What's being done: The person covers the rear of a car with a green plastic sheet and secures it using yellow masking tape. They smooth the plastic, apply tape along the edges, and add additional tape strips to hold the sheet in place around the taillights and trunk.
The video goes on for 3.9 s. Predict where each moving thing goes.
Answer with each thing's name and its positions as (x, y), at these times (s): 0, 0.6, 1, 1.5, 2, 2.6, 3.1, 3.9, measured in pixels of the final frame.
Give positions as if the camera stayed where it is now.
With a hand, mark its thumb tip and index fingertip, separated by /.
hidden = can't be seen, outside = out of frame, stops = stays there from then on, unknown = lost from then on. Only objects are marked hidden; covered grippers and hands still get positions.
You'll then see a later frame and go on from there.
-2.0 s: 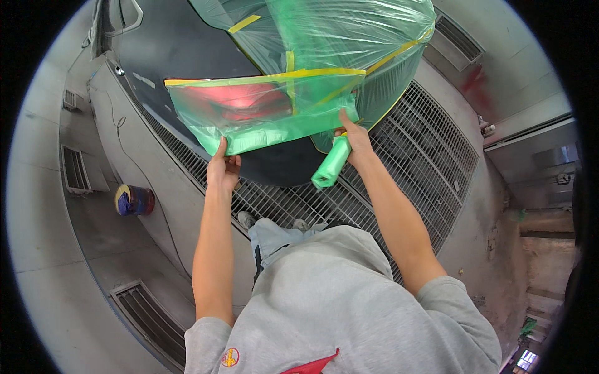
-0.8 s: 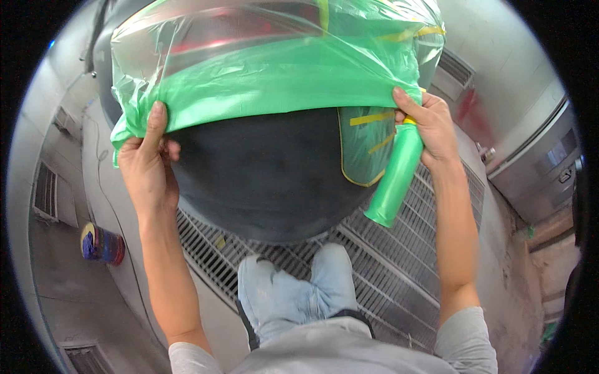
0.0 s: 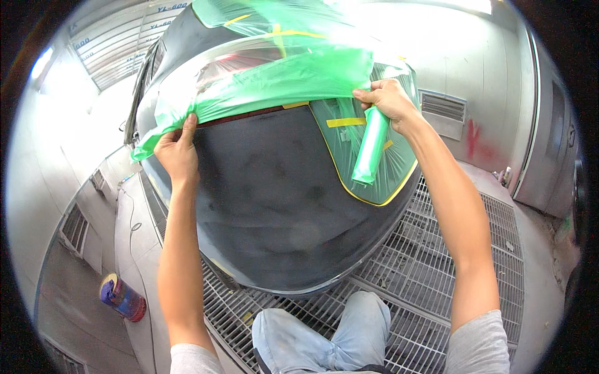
roll of green masking film: (371, 145) (393, 165) (382, 342) hidden hidden hidden hidden hidden
roll of yellow masking tape: hidden hidden hidden (405, 306) (330, 225) (318, 220) (323, 224) (317, 208)
left hand: (192, 116)/(191, 120) (190, 122)/(188, 142) (190, 121)/(189, 141) (183, 132)/(190, 153) (316, 231)/(312, 204) (315, 234)/(309, 218) (318, 236)/(311, 227) (307, 216)/(297, 205)
right hand: (352, 93)/(360, 101) (372, 109)/(389, 127) (389, 323)/(394, 320) (387, 312)/(395, 305) (326, 250)/(340, 193) (318, 249)/(317, 190) (323, 253)/(317, 194) (318, 232)/(306, 179)

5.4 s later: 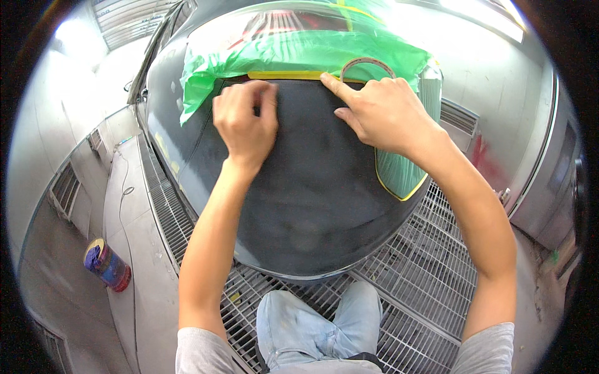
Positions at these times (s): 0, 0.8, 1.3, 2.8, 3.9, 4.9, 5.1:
roll of yellow masking tape: (367, 76) hidden hidden (436, 90) hidden (402, 81) (404, 83)
left hand: (274, 87)/(266, 89) (306, 74)/(288, 78) (345, 70)/(330, 31) (392, 123)/(394, 90) (365, 44)/(369, 42) (408, 69)/(395, 70) (408, 74)/(397, 73)
right hand: (344, 113)/(329, 82) (367, 85)/(374, 85) (360, 77)/(371, 76) (425, 79)/(431, 70) (399, 56)/(395, 64) (404, 87)/(420, 73) (403, 83)/(414, 70)

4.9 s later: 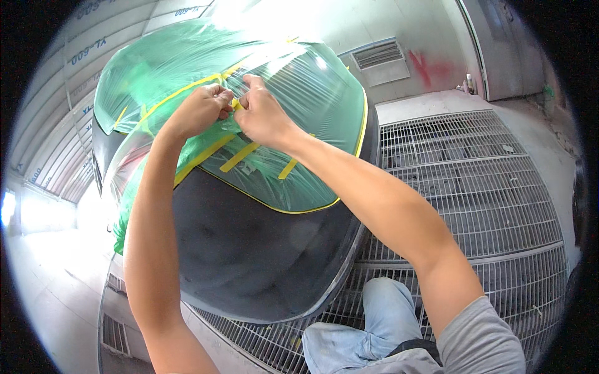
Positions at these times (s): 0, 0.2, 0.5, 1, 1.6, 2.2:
roll of yellow masking tape: (240, 106) (242, 107) (260, 137) (253, 136) (260, 145) (319, 284)
left hand: (232, 94)/(231, 102) (236, 97)/(233, 102) (235, 96)/(228, 97) (243, 108)/(238, 96) (240, 114)/(239, 91) (254, 161)/(249, 110)
right hand: (241, 112)/(251, 81) (236, 111)/(242, 85) (253, 142)/(252, 128) (244, 134)/(251, 147) (236, 121)/(245, 129) (311, 285)/(317, 279)

